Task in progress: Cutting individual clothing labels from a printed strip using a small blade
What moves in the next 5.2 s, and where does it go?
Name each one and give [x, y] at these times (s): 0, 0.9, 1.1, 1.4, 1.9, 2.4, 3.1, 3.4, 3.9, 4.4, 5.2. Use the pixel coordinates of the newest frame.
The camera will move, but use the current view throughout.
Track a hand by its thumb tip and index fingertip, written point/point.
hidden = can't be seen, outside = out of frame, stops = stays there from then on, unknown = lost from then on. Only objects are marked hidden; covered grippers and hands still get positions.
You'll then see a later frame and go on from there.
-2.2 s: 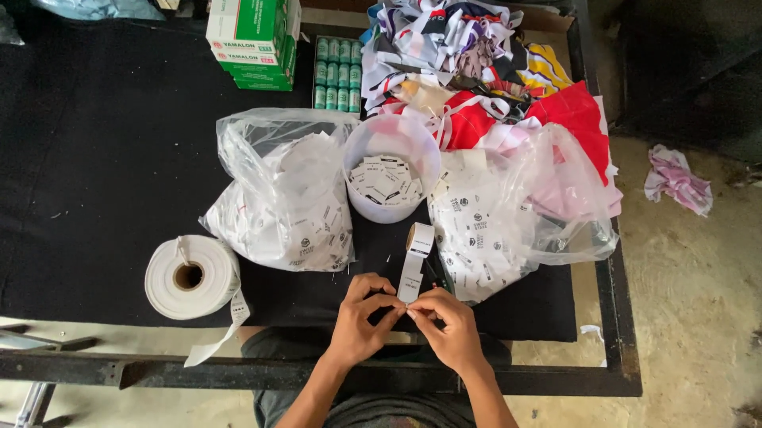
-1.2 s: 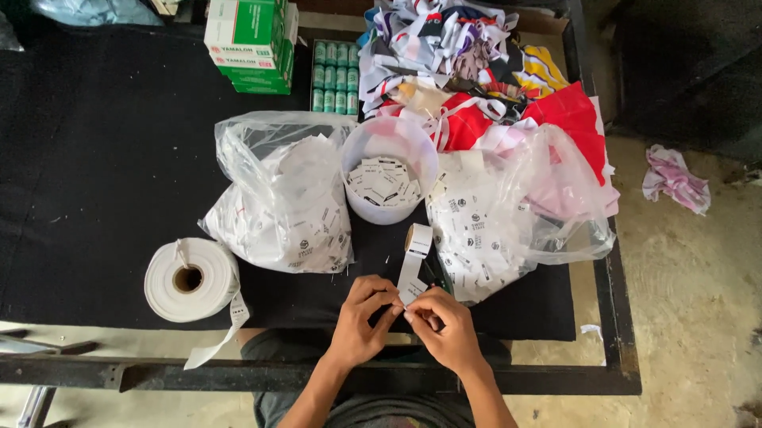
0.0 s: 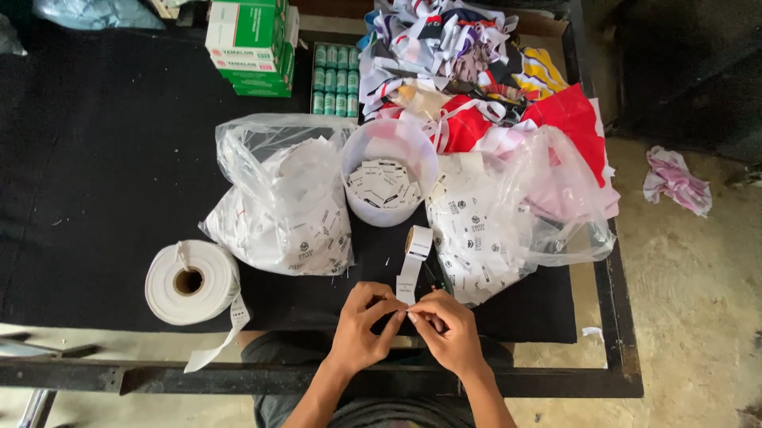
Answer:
right hand: [412, 314]/[409, 313] [412, 315]/[411, 321] [409, 316]/[409, 317] [410, 316]/[410, 321] [409, 318]/[411, 324] [410, 318]/[411, 321] [413, 319]/[406, 314] [418, 321]/[413, 310] [415, 324]/[410, 313] [412, 317]/[407, 312] [414, 314]/[412, 292]

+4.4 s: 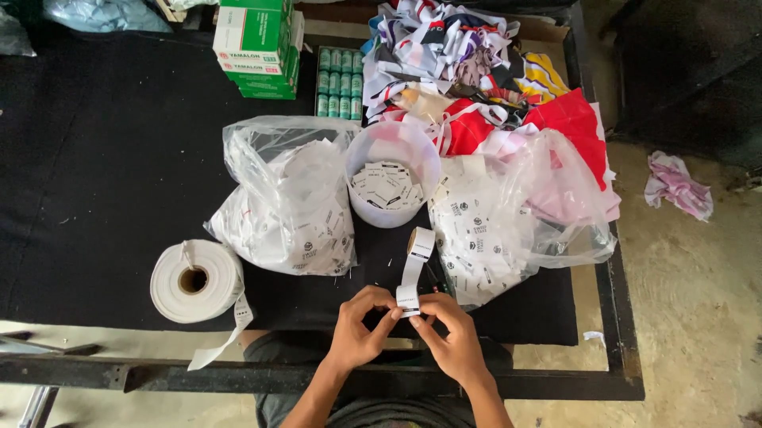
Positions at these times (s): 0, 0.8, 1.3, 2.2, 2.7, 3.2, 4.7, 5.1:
right hand: [413, 318]/[408, 313] [415, 314]/[413, 293] [415, 315]/[414, 292] [415, 314]/[408, 309] [414, 314]/[412, 296] [416, 314]/[413, 300] [413, 315]/[407, 307] [415, 314]/[409, 309]

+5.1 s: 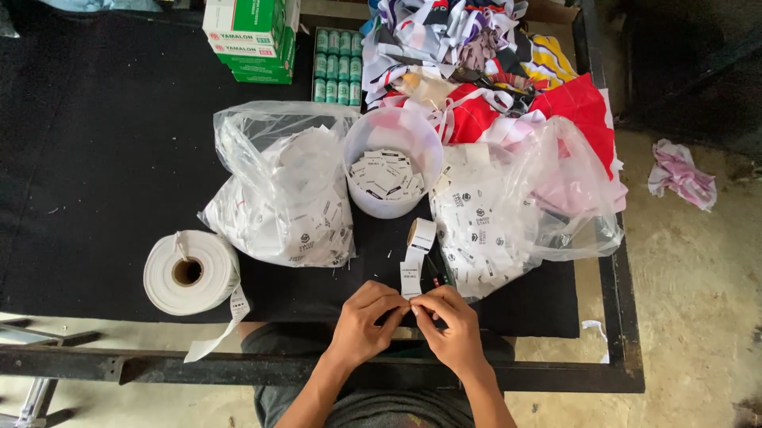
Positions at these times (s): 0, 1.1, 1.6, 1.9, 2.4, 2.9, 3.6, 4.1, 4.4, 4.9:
right hand: [415, 308]/[410, 302] [431, 297]/[425, 294] [421, 305]/[418, 300] [423, 303]/[418, 299] [420, 304]/[415, 305] [415, 311]/[417, 297] [414, 309]/[410, 296] stops

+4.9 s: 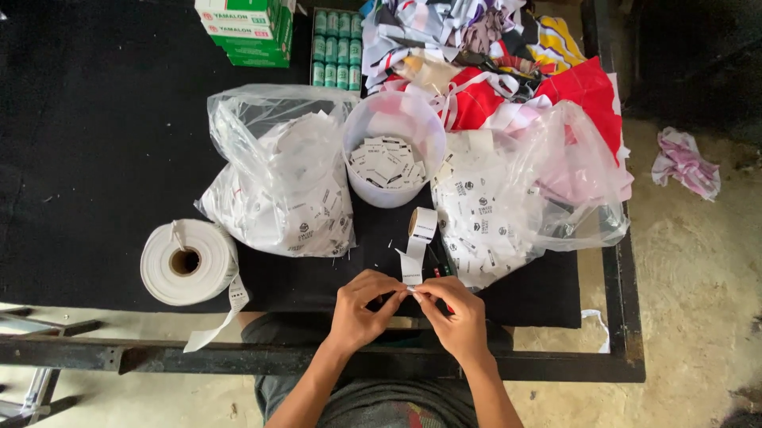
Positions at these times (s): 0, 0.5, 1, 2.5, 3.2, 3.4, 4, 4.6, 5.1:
left hand: [407, 294]/[407, 289] [408, 296]/[409, 289] [408, 296]/[409, 287] [404, 295]/[407, 290] [403, 296]/[408, 289] [406, 297]/[409, 289] [410, 305]/[395, 268] [409, 302]/[408, 275] [410, 299]/[413, 286]
right hand: [417, 295]/[416, 288] [416, 298]/[413, 292] [415, 297]/[414, 289] [415, 302]/[414, 298] [419, 299]/[417, 289] [421, 300]/[416, 284] [423, 294]/[419, 294] [419, 298]/[411, 293] [434, 292]/[438, 272]

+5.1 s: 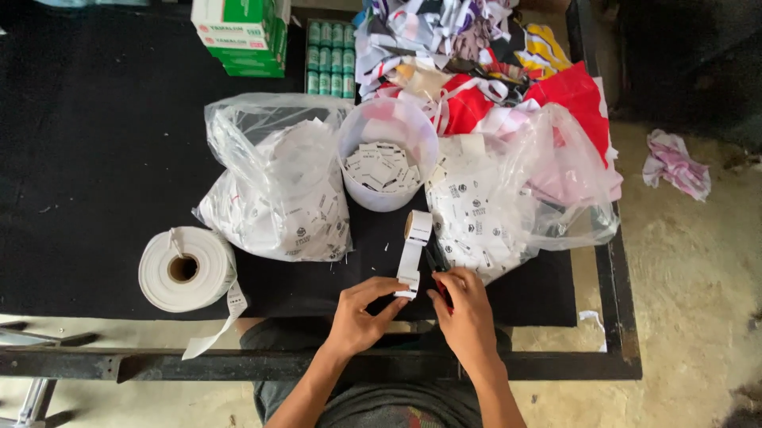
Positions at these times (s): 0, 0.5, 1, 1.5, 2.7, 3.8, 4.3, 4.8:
small red and black thread snips: [438, 272] [456, 288] [441, 295] [432, 296] [429, 292] stops
right hand: [431, 294]/[434, 274] [458, 294]/[460, 294] [429, 300]/[424, 283] [420, 299]/[414, 293] stops

